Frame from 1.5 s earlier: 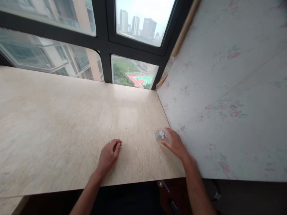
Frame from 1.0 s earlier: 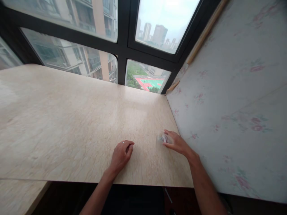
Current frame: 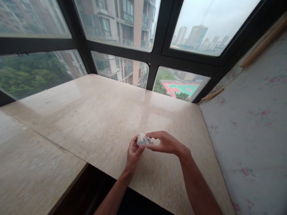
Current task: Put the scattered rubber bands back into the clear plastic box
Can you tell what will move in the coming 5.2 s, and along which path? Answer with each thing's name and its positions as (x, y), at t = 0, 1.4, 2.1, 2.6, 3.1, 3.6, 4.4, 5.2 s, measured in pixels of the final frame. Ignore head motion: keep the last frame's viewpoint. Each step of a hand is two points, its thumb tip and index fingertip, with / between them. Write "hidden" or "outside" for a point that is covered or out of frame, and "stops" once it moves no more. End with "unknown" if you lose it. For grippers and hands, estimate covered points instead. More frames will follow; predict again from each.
clear plastic box: (143, 141) (146, 149) (109, 130) (115, 124) (107, 118) (154, 152) (198, 168) (201, 168)
clear plastic lid: (146, 139) hidden (156, 142) (158, 144) (163, 143) (189, 151) (205, 149) (213, 149)
bunch of colored rubber bands: (143, 142) (146, 149) (109, 130) (118, 126) stops
left hand: (143, 144)/(140, 134) (144, 150)/(147, 139) (103, 126)/(109, 125) (120, 126)/(114, 120) (104, 115)/(111, 115) (153, 161)/(152, 135) (201, 182)/(198, 155) (200, 178)/(197, 157)

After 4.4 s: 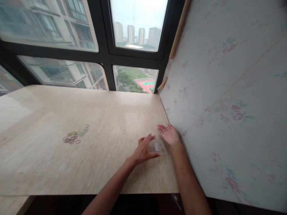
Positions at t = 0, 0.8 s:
right hand: (166, 125)/(163, 123) (174, 130)/(171, 127)

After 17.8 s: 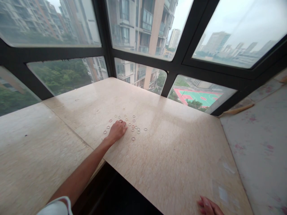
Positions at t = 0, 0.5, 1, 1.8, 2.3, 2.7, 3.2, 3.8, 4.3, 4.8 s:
left hand: (127, 127)/(126, 126) (147, 132)/(147, 131) (143, 131)/(144, 131) (150, 135)/(152, 135) (147, 131)/(149, 132) (148, 132)/(147, 130) (150, 136)/(149, 136) (143, 152)/(145, 148) (129, 131)/(130, 128) (141, 157)/(143, 156)

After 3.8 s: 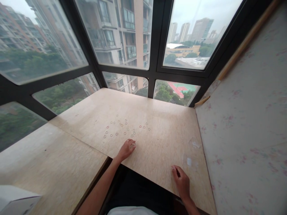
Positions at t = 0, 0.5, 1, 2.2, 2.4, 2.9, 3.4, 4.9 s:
green rubber band: (132, 136) (132, 136) (132, 136) (132, 136) (132, 136) (132, 136) (132, 136) (174, 151)
left hand: (134, 146)/(135, 143) (122, 133)/(123, 130) (132, 149)/(134, 148) (131, 158)/(133, 159) (130, 158)/(133, 159) (132, 155)/(134, 155) (132, 152)/(134, 151) (132, 151)/(133, 149)
right hand: (173, 168)/(172, 168) (173, 168)/(172, 167) (173, 167)/(172, 166) (182, 184)/(180, 183) (180, 178)/(180, 178) (153, 153)/(152, 153) (137, 139)/(136, 136) (175, 149)/(177, 152)

